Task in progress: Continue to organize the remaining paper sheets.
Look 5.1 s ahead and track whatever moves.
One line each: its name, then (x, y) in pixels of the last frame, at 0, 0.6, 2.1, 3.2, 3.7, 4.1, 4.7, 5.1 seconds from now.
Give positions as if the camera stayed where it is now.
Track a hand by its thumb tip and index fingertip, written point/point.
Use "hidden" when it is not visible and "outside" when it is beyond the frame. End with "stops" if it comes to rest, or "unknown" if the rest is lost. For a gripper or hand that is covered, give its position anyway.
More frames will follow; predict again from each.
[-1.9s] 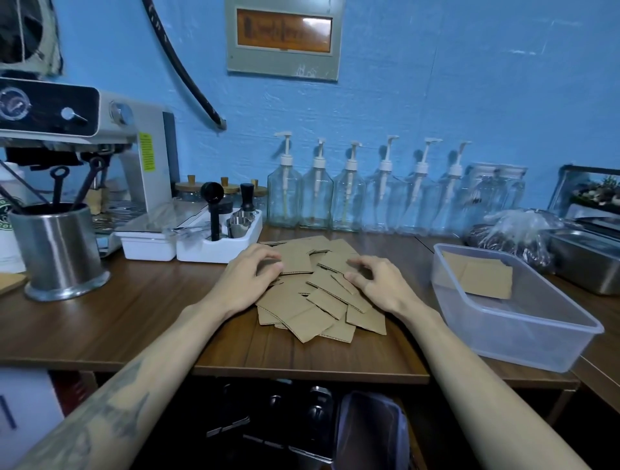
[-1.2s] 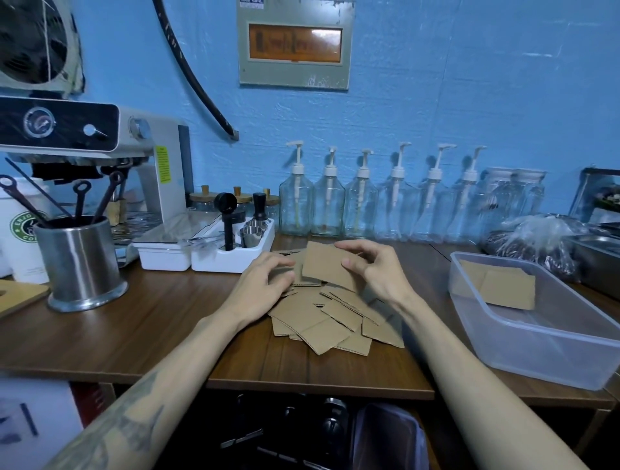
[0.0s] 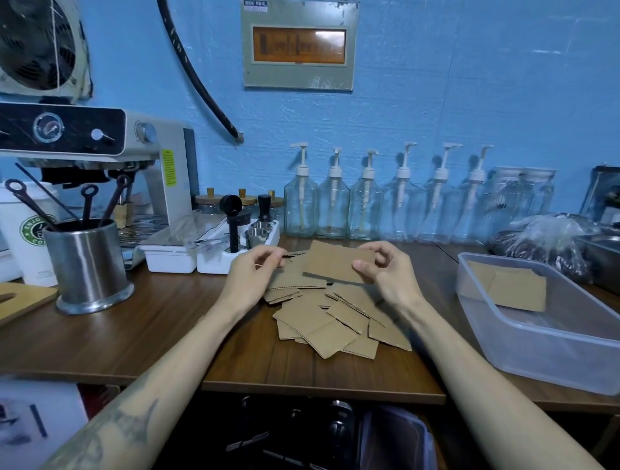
stack of brown cardboard sleeves: (338, 263) (352, 258) (342, 269) (331, 271) (339, 264) (340, 276) stops
brown cardboard sleeve: (297, 275) (297, 277) (310, 277) (328, 271) hidden hidden hidden hidden
left hand: (279, 253)/(287, 253) (289, 283)/(280, 262) (314, 281)/(316, 247) (305, 265)/(299, 260) (300, 265)/(301, 263) (311, 329)/(310, 295) (316, 329)/(321, 306) (307, 311)/(288, 295)
right hand: (353, 264)/(358, 252) (367, 261)/(372, 250) (356, 277)/(343, 250) (352, 270)/(354, 270) (364, 268)/(370, 270) (363, 278)/(366, 279) (359, 277)/(363, 276) (360, 278)/(360, 277)

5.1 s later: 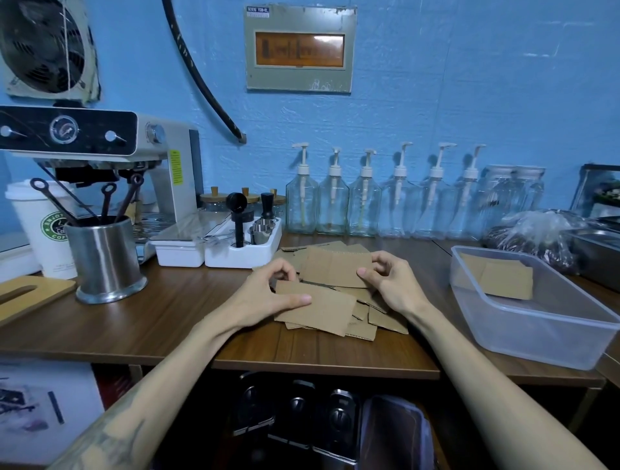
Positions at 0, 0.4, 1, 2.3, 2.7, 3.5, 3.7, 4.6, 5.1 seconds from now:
stack of brown cardboard sleeves: (338, 267) (337, 268) (338, 269) (339, 255) (342, 249) (357, 242) (359, 240) (344, 261) (342, 261)
brown cardboard sleeve: (316, 307) (314, 300) (295, 252) hidden hidden hidden hidden hidden hidden
brown cardboard sleeve: hidden hidden hidden (297, 261) (295, 260) (296, 252) (298, 253) (307, 271) (316, 273)
left hand: (311, 298)/(293, 284) (302, 310)/(293, 284) (288, 247)/(281, 228) (289, 246)/(292, 240) (288, 260)/(287, 254) (291, 270)/(287, 240) (283, 264)/(280, 243) (315, 275)/(318, 243) (322, 272)/(294, 232)
right hand: (359, 269)/(360, 268) (357, 268)/(360, 268) (355, 268)/(359, 269) (363, 258)/(362, 257) (363, 253)/(363, 253) (379, 249)/(377, 248) (380, 247)/(379, 244) (356, 261)/(353, 253) (353, 269)/(352, 257)

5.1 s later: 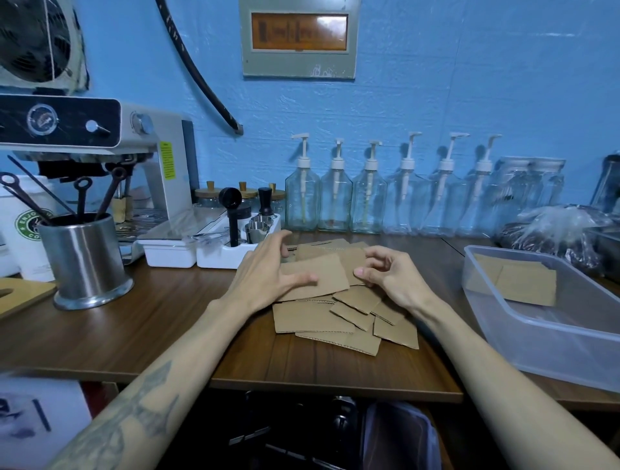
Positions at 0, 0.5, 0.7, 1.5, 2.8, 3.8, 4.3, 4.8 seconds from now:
stack of brown cardboard sleeves: (344, 264) (345, 266) (331, 269) (330, 270) (381, 246) (363, 259) (354, 267) (346, 269)
brown cardboard sleeve: (315, 276) (319, 274) (326, 269) hidden hidden hidden hidden hidden
brown cardboard sleeve: hidden hidden hidden (359, 300) (366, 291) (343, 274) (311, 253) (341, 269)
left hand: (321, 276)/(291, 230) (319, 288)/(305, 245) (327, 285)/(317, 245) (318, 268)/(318, 251) (366, 301)/(354, 277) (324, 287)/(322, 261) (305, 235)/(303, 222) (331, 273)/(319, 231)
right hand: (355, 272)/(355, 258) (355, 272)/(348, 257) (362, 263)/(342, 256) (352, 269)/(346, 262) (400, 253)/(398, 251) (380, 263)/(376, 262) (373, 267)/(371, 262) (378, 268)/(365, 261)

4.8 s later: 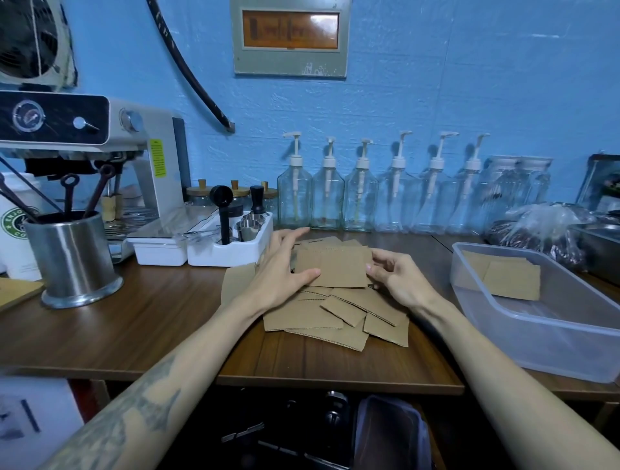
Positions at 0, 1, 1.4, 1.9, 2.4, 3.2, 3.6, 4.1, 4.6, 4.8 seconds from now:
stack of brown cardboard sleeves: (336, 266) (334, 269) (335, 267) (358, 257) (359, 259) (354, 257) (354, 264) (336, 269) (332, 269) (330, 268)
brown cardboard sleeve: (372, 304) (372, 304) (372, 304) (372, 304) (365, 301) (313, 249) (327, 265) (335, 269) hidden hidden
left hand: (321, 269)/(309, 229) (321, 272)/(321, 244) (321, 270)/(319, 241) (339, 275)/(338, 267) (359, 303)/(348, 277) (297, 229)/(280, 207) (332, 270)/(334, 244) (336, 274)/(327, 240) (323, 268)/(323, 239) (273, 257)/(272, 240)
right hand: (368, 264)/(354, 257) (362, 273)/(350, 263) (362, 270)/(351, 259) (380, 264)/(374, 257) (381, 264)/(372, 256) (374, 264)/(368, 253) (368, 268)/(364, 253) (363, 282)/(352, 256) (353, 276)/(352, 263) (355, 274)/(354, 262)

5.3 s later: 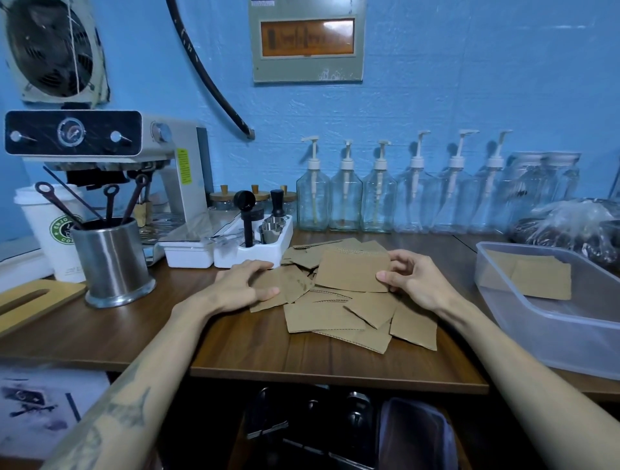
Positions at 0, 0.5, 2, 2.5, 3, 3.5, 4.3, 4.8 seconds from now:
brown cardboard sleeve: (279, 287) (268, 272) (342, 272) hidden hidden hidden hidden hidden
brown cardboard sleeve: (323, 317) (323, 317) (323, 317) (323, 317) (320, 316) (304, 290) (312, 263) (317, 282)
left hand: (278, 287)/(273, 263) (267, 245)/(265, 227) (326, 265)/(324, 239) (308, 291)/(302, 290) (310, 330)/(295, 307) (280, 292)/(271, 277) (308, 248)/(302, 227) (314, 280)/(301, 241)
right hand: (378, 275)/(376, 264) (377, 274)/(376, 264) (366, 275)/(368, 257) (375, 273)/(378, 251) (365, 278)/(371, 258) (368, 276)/(375, 257) (365, 282)/(372, 257) (364, 288)/(364, 252)

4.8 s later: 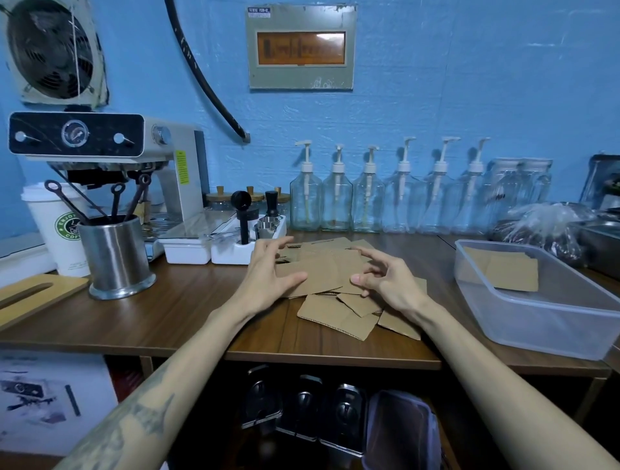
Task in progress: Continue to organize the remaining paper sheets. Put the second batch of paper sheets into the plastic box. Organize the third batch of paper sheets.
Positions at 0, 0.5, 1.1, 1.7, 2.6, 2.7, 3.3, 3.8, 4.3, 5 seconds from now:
stack of brown cardboard sleeves: (341, 270) (323, 275) (317, 276) (315, 274) (515, 249) (522, 256) (504, 276) (503, 275) (503, 275) (509, 275)
left hand: (306, 273)/(295, 238) (317, 275)/(318, 247) (319, 278)/(309, 257) (312, 285)/(297, 253) (467, 267)/(456, 260) (483, 264)/(459, 258) (478, 265)/(482, 261) (480, 265)/(482, 260) (483, 264)/(485, 258) (465, 255)/(455, 250)
right hand: (352, 280)/(353, 248) (347, 282)/(342, 247) (322, 268)/(321, 250) (308, 272)/(313, 255) (525, 237)/(533, 234) (531, 246)/(540, 243) (497, 273)/(505, 261) (500, 274)/(502, 255) (504, 277)/(505, 255) (493, 267)/(495, 243)

